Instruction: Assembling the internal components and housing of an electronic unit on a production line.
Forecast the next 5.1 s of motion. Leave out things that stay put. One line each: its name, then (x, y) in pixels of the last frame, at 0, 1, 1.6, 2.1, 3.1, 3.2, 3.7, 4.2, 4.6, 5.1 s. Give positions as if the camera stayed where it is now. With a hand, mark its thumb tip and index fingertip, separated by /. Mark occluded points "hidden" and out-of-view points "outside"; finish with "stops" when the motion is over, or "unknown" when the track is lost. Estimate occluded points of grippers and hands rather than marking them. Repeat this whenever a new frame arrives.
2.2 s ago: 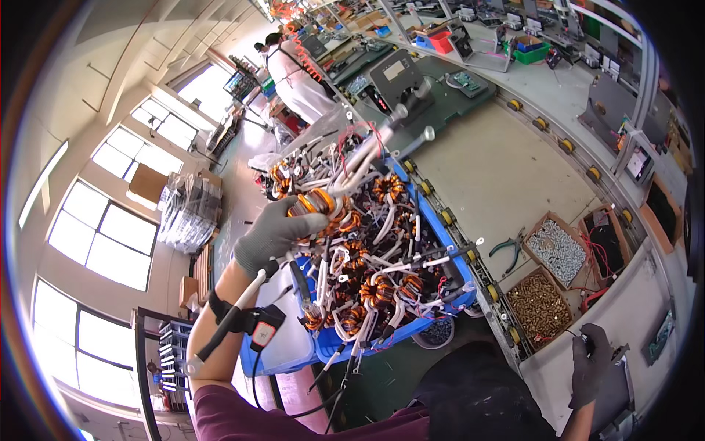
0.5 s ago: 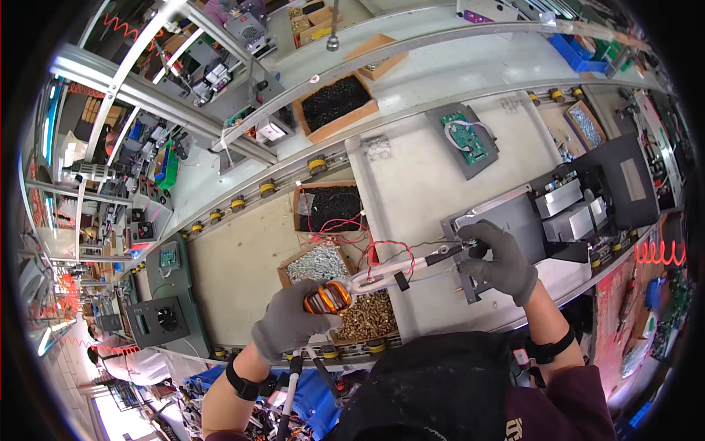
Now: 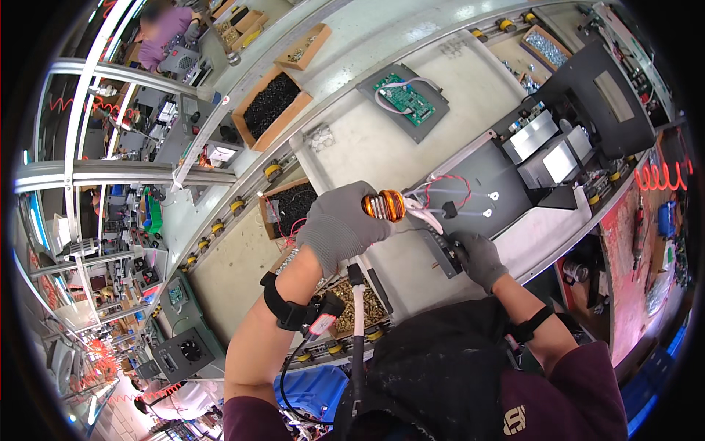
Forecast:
copper toroidal coil with leads: (384, 205) (413, 261) (420, 249) (421, 243) (420, 244) (420, 241) (418, 247) stops
dark metal chassis with heat sinks: (529, 165) (542, 179) stops
left hand: (389, 232)/(369, 205) (414, 280)/(405, 249) (419, 265)/(408, 240) (419, 260)/(410, 234) (416, 262)/(407, 239) (415, 258)/(408, 235) (413, 267)/(406, 238) stops
right hand: (458, 248)/(456, 239) (486, 288)/(477, 279) (480, 285)/(472, 277) (487, 285)/(476, 275) (481, 287)/(478, 282) (482, 287)/(482, 282) (479, 281)/(478, 278) (487, 286)/(482, 284) (483, 286)/(479, 280) (479, 282)/(480, 281)

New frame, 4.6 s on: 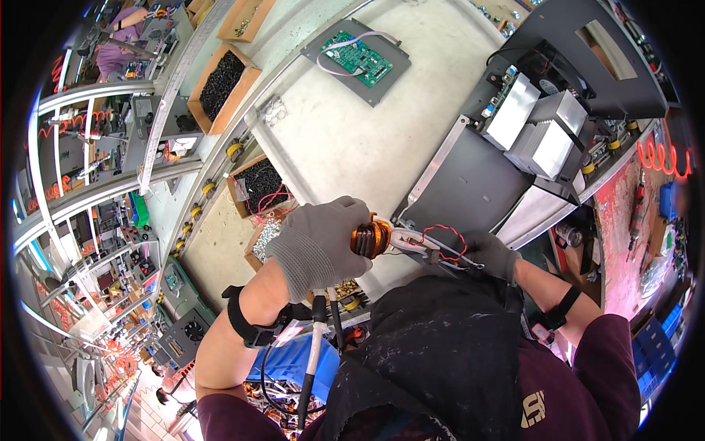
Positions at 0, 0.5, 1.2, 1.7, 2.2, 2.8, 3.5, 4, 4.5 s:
copper toroidal coil with leads: (371, 238) (371, 243) (375, 239) (371, 244) (365, 253) (436, 227) (497, 194) (519, 187) (533, 183)
dark metal chassis with heat sinks: (521, 144) (523, 146) (521, 144) (514, 144) (510, 144) (536, 147) (540, 129) (560, 129) (563, 117)
large off-white pallet tray: (391, 143) (391, 143) (391, 143) (391, 143) (391, 143) (391, 143) (391, 143) (435, 118) (447, 100)
left hand: (363, 260)/(358, 226) (362, 265)/(356, 229) (367, 259)/(359, 227) (368, 272)/(355, 239) (364, 281)/(350, 246) (414, 239)/(421, 206) (499, 224)/(505, 207) (513, 179)/(518, 169) (521, 179)/(522, 170)
right hand: (459, 260)/(455, 254) (455, 256)/(457, 253) (450, 253)/(457, 251) (447, 250)/(457, 248) (442, 257)/(441, 250) (459, 225)/(461, 189) (502, 206)/(504, 201) (531, 247)/(522, 240) (586, 199)/(582, 190)

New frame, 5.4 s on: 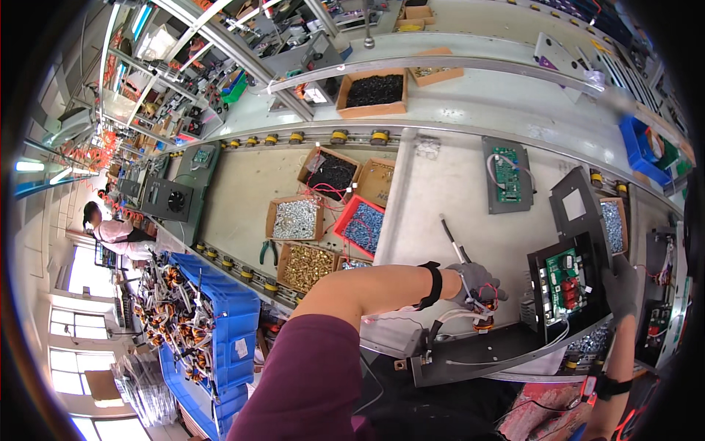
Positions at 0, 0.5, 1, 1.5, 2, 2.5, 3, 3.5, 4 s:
red pneumatic screwdriver: (553, 425) (553, 425) (553, 425) (553, 417) (555, 413) (509, 406) (504, 420) (480, 412) (486, 403)
left hand: (480, 305)/(499, 297) (306, 220)/(300, 214) (287, 210)/(287, 210) (278, 204)/(287, 213) (516, 307)/(509, 296) (511, 326)/(510, 336) (490, 349)/(485, 347) (456, 246)/(464, 232) (468, 309)/(481, 303)
right hand: (611, 271)/(613, 265) (579, 410)/(586, 402) (523, 427)/(529, 421) (539, 427)/(541, 421) (538, 415)/(561, 400) (479, 409)/(515, 377) (484, 430)/(495, 393) (446, 423)/(478, 397) (456, 415)/(492, 392)

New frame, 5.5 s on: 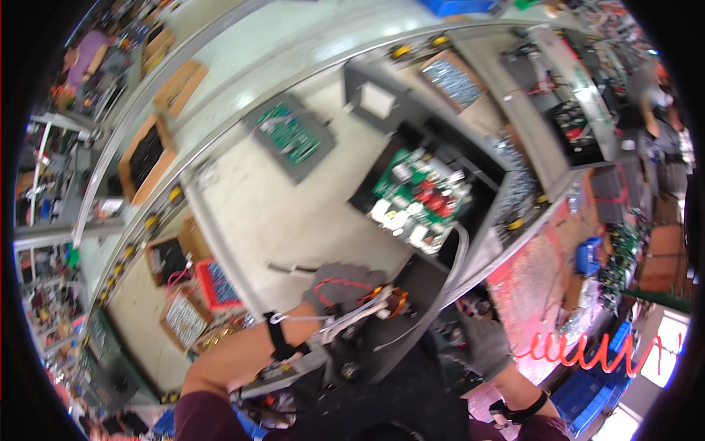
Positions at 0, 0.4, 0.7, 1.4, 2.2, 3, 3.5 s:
copper toroidal coil with leads: (388, 301) (387, 307) (387, 307) (387, 307) (366, 291) hidden hidden
dark metal chassis with heat sinks: (424, 226) (423, 247) (423, 247) (423, 247) (394, 228) (396, 223) (393, 220)
red pneumatic screwdriver: (474, 320) (477, 394) outside outside (537, 363) (528, 340) (522, 335)
left hand: (377, 303)/(379, 280) (256, 288)/(264, 275) (272, 343)/(289, 315) (370, 369)/(365, 367) (369, 307)/(374, 280) (376, 277)/(375, 274) (381, 273)/(375, 273)
right hand: (446, 351)/(460, 313) (449, 377)/(477, 335) (391, 422)/(405, 372) (398, 426)/(414, 382) (437, 360)/(452, 319) (436, 348)/(442, 314) (436, 329)/(442, 306)

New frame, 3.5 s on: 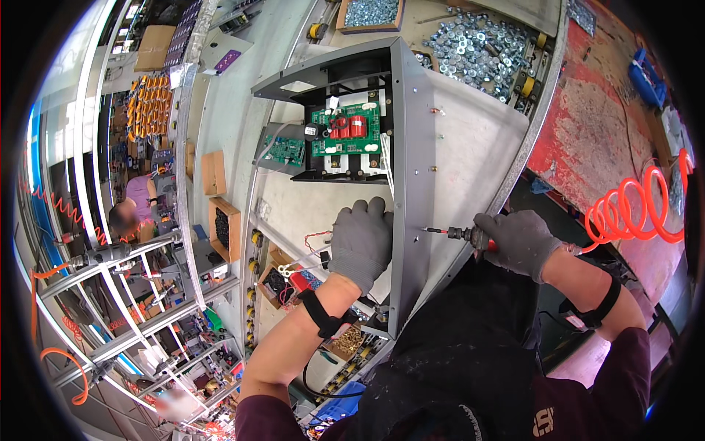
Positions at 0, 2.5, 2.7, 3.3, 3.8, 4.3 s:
dark metal chassis with heat sinks: (369, 171) (404, 140) (396, 146) (362, 170) (364, 170) (351, 170)
red pneumatic screwdriver: (490, 239) (455, 259) (455, 259) hidden hidden hidden
grey pneumatic wrench with long socket: (105, 256) (307, 13) (417, 92) (428, 112) (434, 110) (275, 72)
left hand: (384, 222)/(380, 224) (388, 277)/(397, 268) (385, 275)/(393, 267) (346, 279)/(372, 271) (349, 279)/(371, 270) (370, 285)/(376, 264)
right hand: (489, 254)/(487, 225) (182, 9)/(190, 36) (352, 49)/(343, 59) (370, 83)/(375, 98) (371, 82)/(374, 99) (157, 114)/(173, 126)

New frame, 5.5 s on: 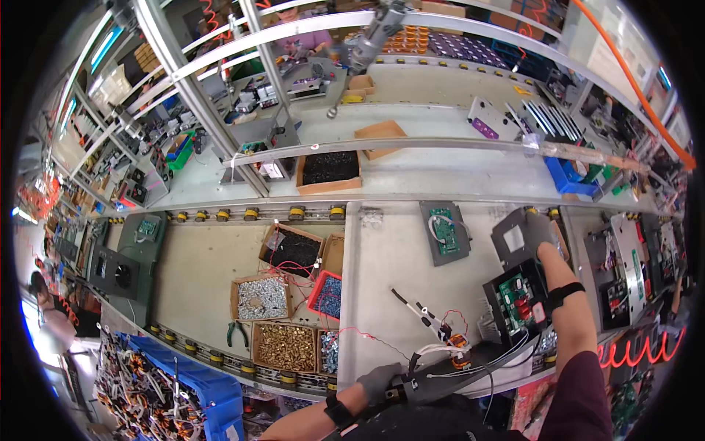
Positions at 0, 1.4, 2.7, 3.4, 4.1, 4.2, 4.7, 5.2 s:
dark metal chassis with heat sinks: (509, 320) (475, 291) stops
red pneumatic screwdriver: hidden hidden (544, 389) (596, 380) (556, 322) (553, 315) (542, 301) (558, 287)
left hand: (401, 370)/(410, 374) (290, 347)/(288, 337) (331, 363)/(326, 361) (348, 342)/(354, 332) (478, 326)/(468, 346) (477, 325)/(465, 346) (476, 312)/(480, 327) (422, 268)/(425, 282)
right hand: (523, 224)/(529, 220) (527, 373)/(533, 366) (537, 401)/(540, 401) (609, 371)/(607, 353) (570, 315)/(562, 295) (567, 305)/(559, 289) (558, 284)/(544, 280) (576, 272)/(564, 266)

